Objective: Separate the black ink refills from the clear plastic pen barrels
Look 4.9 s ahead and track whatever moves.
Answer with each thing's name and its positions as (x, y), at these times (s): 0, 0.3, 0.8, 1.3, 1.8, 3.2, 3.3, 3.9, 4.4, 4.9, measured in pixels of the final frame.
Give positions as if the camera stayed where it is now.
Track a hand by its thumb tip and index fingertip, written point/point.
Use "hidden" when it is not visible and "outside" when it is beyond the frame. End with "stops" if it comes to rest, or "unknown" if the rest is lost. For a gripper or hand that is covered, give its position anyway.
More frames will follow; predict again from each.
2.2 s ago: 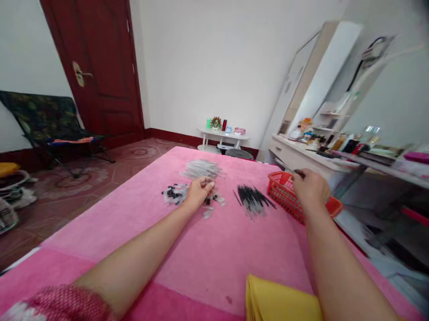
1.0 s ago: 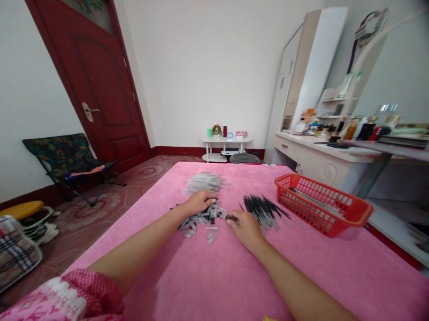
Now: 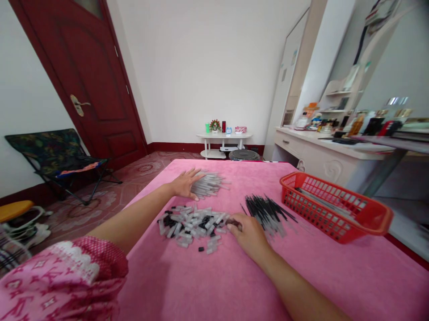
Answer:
clear pen barrel: hidden hidden hidden hidden hidden (176, 192) (175, 198) (179, 203) (191, 202) (192, 201)
bunch of clear pen barrels: (206, 186) (210, 187) (212, 194) (214, 197) (215, 201) (201, 219) stops
left hand: (198, 200)/(206, 176) (204, 201)/(212, 181) (210, 205)/(215, 186) (215, 205)/(220, 189) (216, 200)/(219, 191) (171, 185)/(179, 185) (168, 190)/(175, 191) (179, 193)/(190, 201) (198, 196)/(201, 197) (200, 197)/(198, 200)
right hand: (231, 226)/(226, 226) (231, 226)/(226, 225) (231, 226)/(226, 225) (230, 226)/(226, 226) (231, 227)/(228, 227) (234, 221)/(231, 220) (234, 219)/(230, 217) (217, 204)/(215, 200) (241, 201)/(238, 196) (248, 214)/(246, 213)

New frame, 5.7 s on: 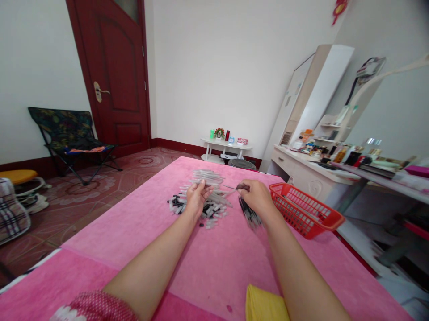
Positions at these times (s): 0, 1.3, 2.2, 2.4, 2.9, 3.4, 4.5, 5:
clear pen barrel: (206, 185) (196, 184) (196, 185) (196, 185) (195, 185) (195, 185) (196, 186) (207, 188)
left hand: (206, 180)/(204, 183) (201, 181)/(201, 180) (203, 182)/(203, 182) (203, 182)/(203, 182) (203, 181)/(202, 181) (202, 181)/(203, 181) (204, 182)/(204, 182) (214, 185)/(213, 186)
right hand: (241, 191)/(237, 190) (219, 211)/(222, 208) (218, 213)/(220, 211) (221, 212)/(221, 211) (220, 211)/(222, 212) (214, 214)/(212, 212) (218, 211)/(215, 208) (225, 190)/(225, 188)

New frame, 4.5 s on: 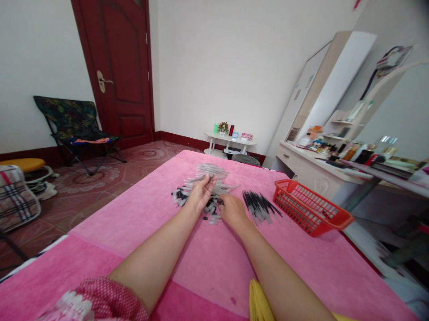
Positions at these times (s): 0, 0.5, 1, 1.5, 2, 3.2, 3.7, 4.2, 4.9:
clear pen barrel: (201, 179) (212, 182) (215, 183) (216, 183) (218, 184) (218, 184) (218, 185) (218, 185) (211, 174)
left hand: (209, 175)/(209, 175) (220, 179)/(218, 180) (224, 181)/(223, 182) (224, 180)/(223, 182) (227, 184)/(224, 183) (227, 184)/(225, 184) (228, 185)/(225, 185) (227, 184)/(225, 185) (215, 177)/(216, 170)
right hand: (223, 205)/(219, 202) (231, 184)/(231, 182) (230, 185)/(230, 182) (230, 185)/(230, 183) (231, 184)/(231, 191) (230, 183)/(231, 192) (228, 183)/(230, 195) (229, 185)/(231, 193) (225, 213)/(219, 211)

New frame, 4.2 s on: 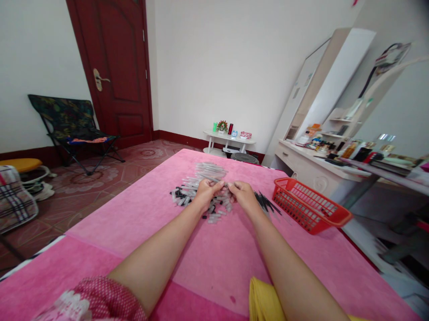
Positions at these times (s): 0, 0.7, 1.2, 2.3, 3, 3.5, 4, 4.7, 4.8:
clear pen barrel: (217, 184) (210, 173) hidden (232, 181) (233, 185) (237, 183) (238, 185) (237, 183) (240, 182)
clear pen cap: hidden (220, 205) (261, 175) (249, 177) (249, 180) (249, 179) (250, 183) (248, 174) (251, 175)
left hand: (226, 183)/(224, 184) (214, 176)/(215, 169) unknown
right hand: (228, 183)/(230, 192) (224, 212)/(218, 210) (258, 173)/(259, 173) (249, 176)/(248, 176) (249, 174)/(251, 185) (249, 175)/(253, 186) (248, 177)/(251, 188) (240, 179)/(240, 179) (244, 178)/(245, 177)

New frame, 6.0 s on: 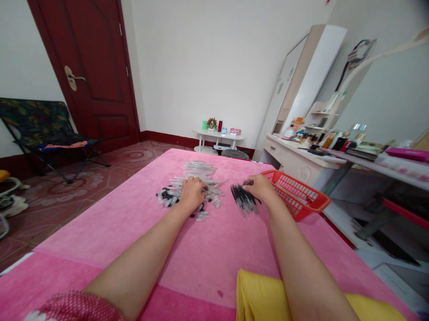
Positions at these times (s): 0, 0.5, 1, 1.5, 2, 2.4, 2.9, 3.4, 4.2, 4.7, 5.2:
clear pen barrel: (204, 188) (205, 182) (205, 181) (206, 183) (204, 177) (187, 169) (193, 174) (207, 180) (209, 181) (210, 182) (213, 184)
black ink refill: hidden (237, 195) (225, 184) (225, 184) (213, 174) hidden hidden hidden hidden hidden hidden
left hand: (205, 193)/(207, 191) (207, 186)/(211, 183) (206, 185)/(210, 181) (207, 185)/(212, 183) (204, 179)/(207, 175) (192, 170)/(193, 167) (198, 173)/(200, 170) (211, 183)/(215, 181) (211, 184)/(216, 181) (211, 185)/(217, 182) (213, 187)/(220, 185)
right hand: (245, 187)/(244, 187) (241, 198)/(240, 196) (243, 189)/(238, 189) (244, 186)/(240, 186) (233, 171)/(233, 166) (213, 195)/(211, 195) (212, 199)/(210, 197) (224, 174)/(223, 176) (220, 181)/(220, 179) (219, 182)/(219, 182) (222, 181)/(223, 192)

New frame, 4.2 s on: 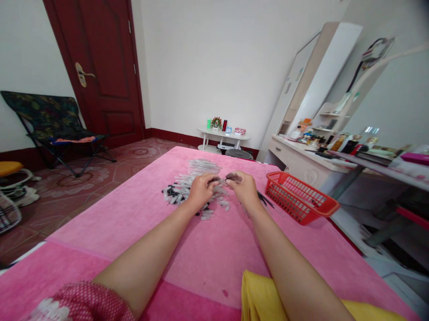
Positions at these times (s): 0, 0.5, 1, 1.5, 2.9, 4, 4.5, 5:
clear pen barrel: (215, 180) (216, 181) (219, 183) (219, 182) (218, 182) (200, 167) (200, 172) (201, 171)
clear pen cap: hidden hidden hidden hidden (226, 206) (227, 203) (225, 186) (231, 181)
left hand: (217, 183)/(222, 180) (217, 184)/(223, 181) (218, 186)/(226, 184) (217, 184)/(223, 183) (219, 185)/(225, 183) (208, 170)/(206, 166) (203, 167)/(200, 165) (205, 168)/(202, 168)
right hand: (226, 181)/(226, 179) (225, 181)/(225, 181) (228, 180)/(228, 191) (228, 181)/(227, 186) (227, 181)/(229, 185) (233, 209)/(225, 205) (225, 192)/(222, 189) (228, 178)/(231, 179)

